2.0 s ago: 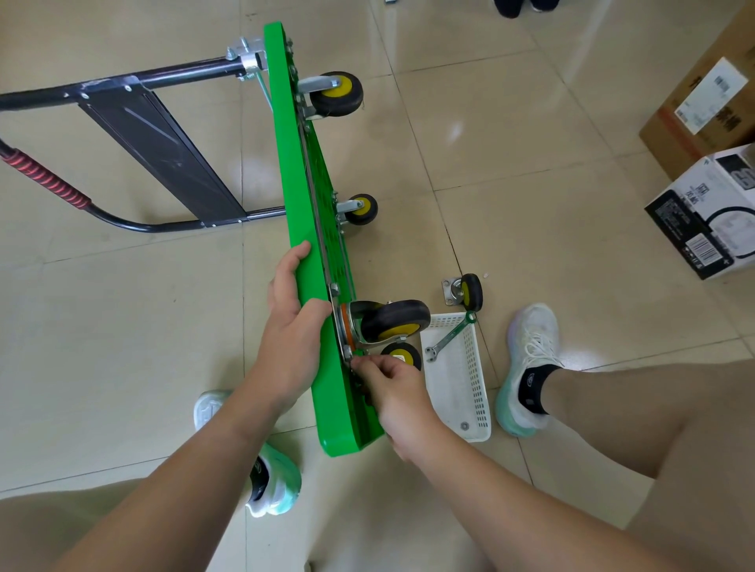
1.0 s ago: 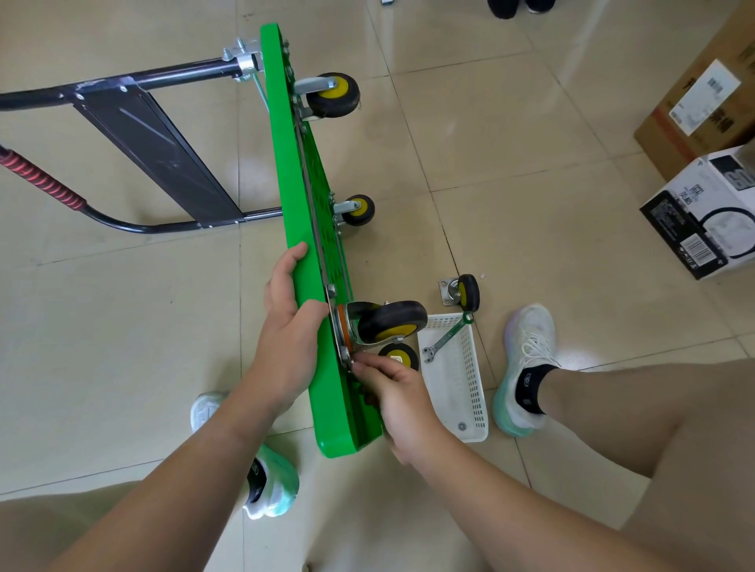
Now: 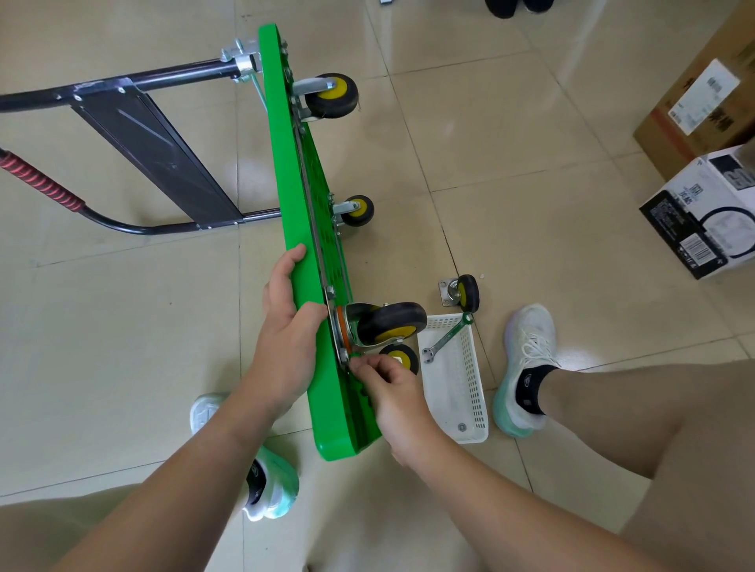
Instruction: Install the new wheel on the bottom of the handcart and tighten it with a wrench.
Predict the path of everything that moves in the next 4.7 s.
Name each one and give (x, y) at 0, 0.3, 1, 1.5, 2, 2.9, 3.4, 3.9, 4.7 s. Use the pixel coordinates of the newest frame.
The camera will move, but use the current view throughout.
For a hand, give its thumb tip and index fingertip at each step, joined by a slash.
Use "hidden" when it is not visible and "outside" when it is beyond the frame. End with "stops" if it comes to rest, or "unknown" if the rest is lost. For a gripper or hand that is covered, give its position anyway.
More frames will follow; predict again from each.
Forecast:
green handcart: (309, 249) (308, 249) (308, 249) (309, 249) (310, 249) (319, 241) (319, 247) (319, 251) (301, 219)
small steel nut: (461, 427) (461, 427) (461, 427) (461, 427) (461, 427) hidden hidden hidden (359, 273)
right hand: (349, 362)/(345, 369) (347, 360)/(342, 371) (345, 363)/(343, 366) (345, 361)/(341, 372) (347, 364)/(345, 364) (414, 393)/(407, 399) (460, 416)/(465, 412) (458, 402)/(457, 411) (359, 269)/(351, 272)

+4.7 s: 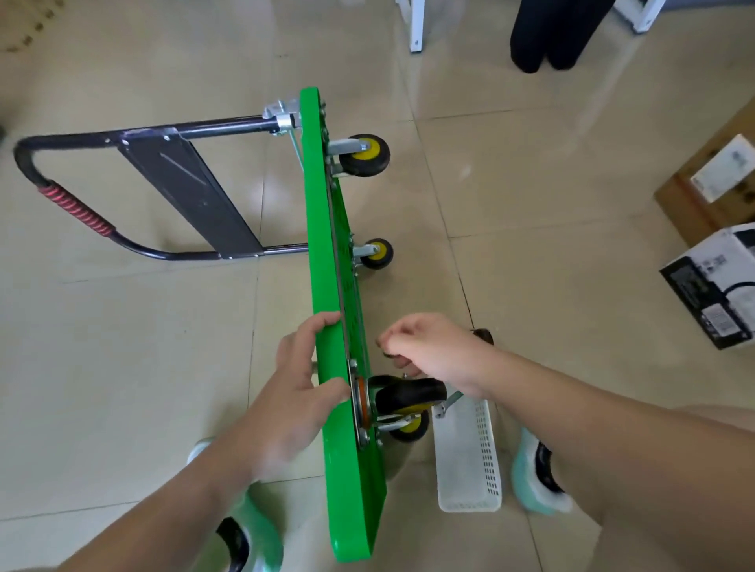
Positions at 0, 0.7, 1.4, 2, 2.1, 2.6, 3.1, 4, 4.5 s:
small steel nut: (385, 350) (360, 371) stops
right hand: (383, 343)/(375, 344) (355, 373)/(358, 368) (351, 371)/(359, 369) (353, 361)/(367, 379) (353, 359)/(370, 378) (350, 365)/(362, 375) (352, 367)/(363, 374) (352, 360)/(363, 366) (350, 359)/(367, 368)

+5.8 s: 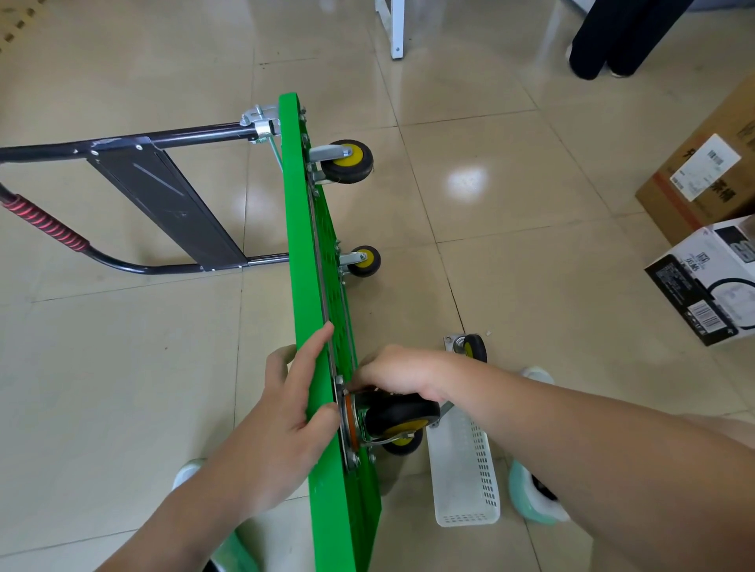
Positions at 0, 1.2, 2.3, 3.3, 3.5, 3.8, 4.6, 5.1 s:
green handcart: (319, 313) (317, 310) (315, 309) (335, 320) (334, 323) (334, 322) (316, 334) (311, 329)
steel wrench: (446, 408) (446, 408) (446, 408) (446, 408) (446, 408) (455, 389) (497, 345) (371, 451)
left hand: (337, 397)/(331, 322) (330, 407)/(323, 325) (332, 401)/(324, 327) (331, 412)/(322, 332) (329, 408)/(322, 334) (335, 408)/(309, 344) (335, 394)/(323, 331) (327, 399)/(306, 336)
right hand: (343, 385)/(352, 393) (336, 380)/(347, 397) (337, 382)/(346, 395) (474, 405)/(471, 410) (450, 411)/(450, 412) (449, 395)/(447, 403) (472, 291)/(451, 303) (372, 351)/(349, 351)

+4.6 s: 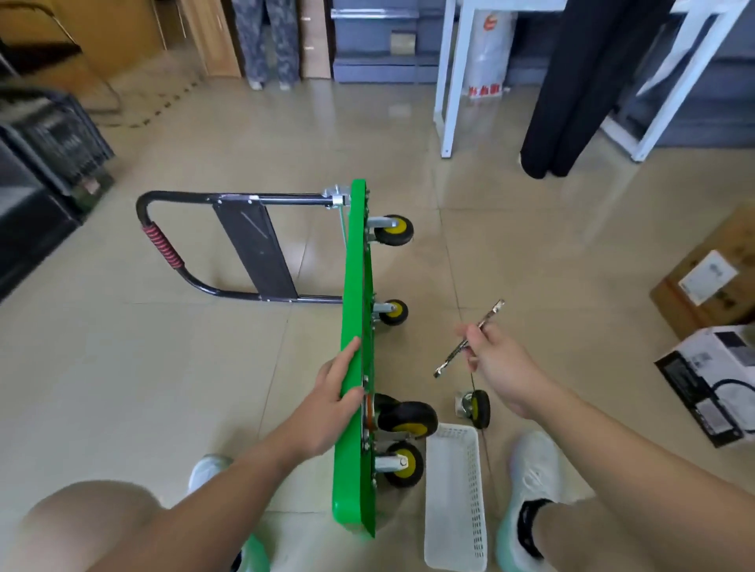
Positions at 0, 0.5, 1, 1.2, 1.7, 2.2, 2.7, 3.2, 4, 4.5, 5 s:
green handcart: (356, 336) (354, 331) (349, 339) (349, 338) (348, 340) (349, 340) (348, 339) (348, 347) (348, 364) stops
steel wrench: (470, 337) (393, 353) (382, 353) (375, 352) (372, 355) (369, 344) (370, 352) (374, 373) (403, 465) (378, 476) (366, 492)
left hand: (362, 382)/(362, 334) (357, 381)/(350, 336) (352, 394)/(342, 352) (348, 397)/(337, 357) (351, 400)/(339, 359) (351, 404)/(343, 363) (361, 406)/(346, 362) (363, 423)/(343, 365) (345, 435)/(340, 385) stops
right hand: (470, 326)/(456, 334) (394, 350)/(378, 348) (377, 359)/(366, 355) (373, 355)/(361, 354) (373, 359)/(361, 357) (360, 355)/(351, 350) (363, 367)/(358, 358) (364, 383)/(363, 374) (386, 465)/(376, 454) (386, 472)/(353, 466) (370, 483)/(347, 468)

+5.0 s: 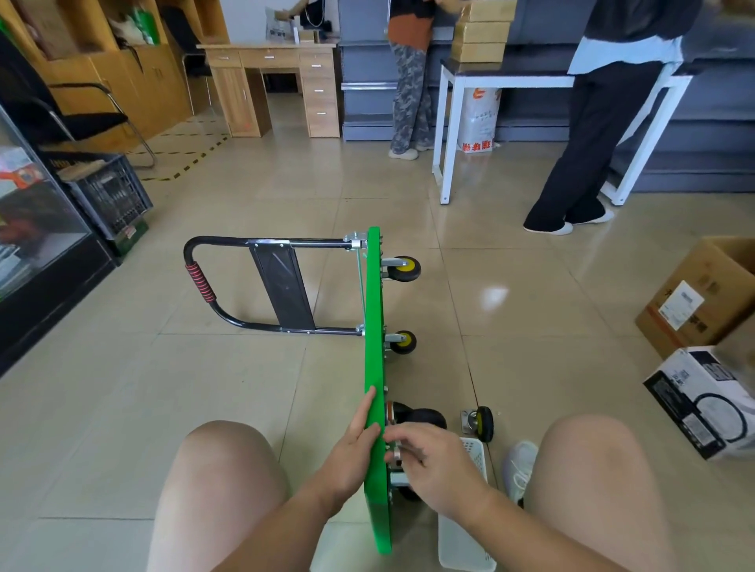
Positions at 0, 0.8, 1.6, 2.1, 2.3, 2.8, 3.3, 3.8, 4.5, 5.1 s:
steel wrench: (396, 451) (410, 378) (418, 419) (401, 401) (398, 400) (397, 427) (398, 375) (412, 419) (418, 435) (407, 416)
right hand: (399, 446)/(380, 437) (404, 380)/(399, 370) (415, 400)/(409, 401) (396, 404)/(384, 405) (391, 407)/(376, 397) (394, 432)/(376, 419) (391, 375)/(385, 368) (404, 429)/(393, 411) (409, 441)/(394, 424) (401, 423)/(388, 416)

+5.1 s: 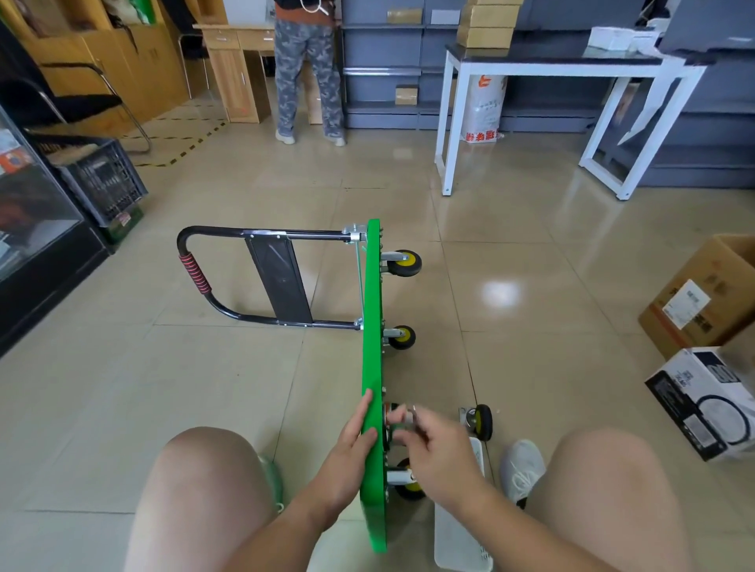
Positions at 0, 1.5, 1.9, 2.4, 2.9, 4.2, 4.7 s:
steel wrench: (406, 422) (387, 426) (396, 372) (422, 411) (401, 444) (397, 448) (398, 385)
right hand: (399, 429)/(386, 423) (387, 430)/(375, 428) (390, 377)/(383, 371) (415, 422)/(405, 407) (403, 445)/(382, 435) (401, 446)/(376, 435) (391, 380)/(390, 365)

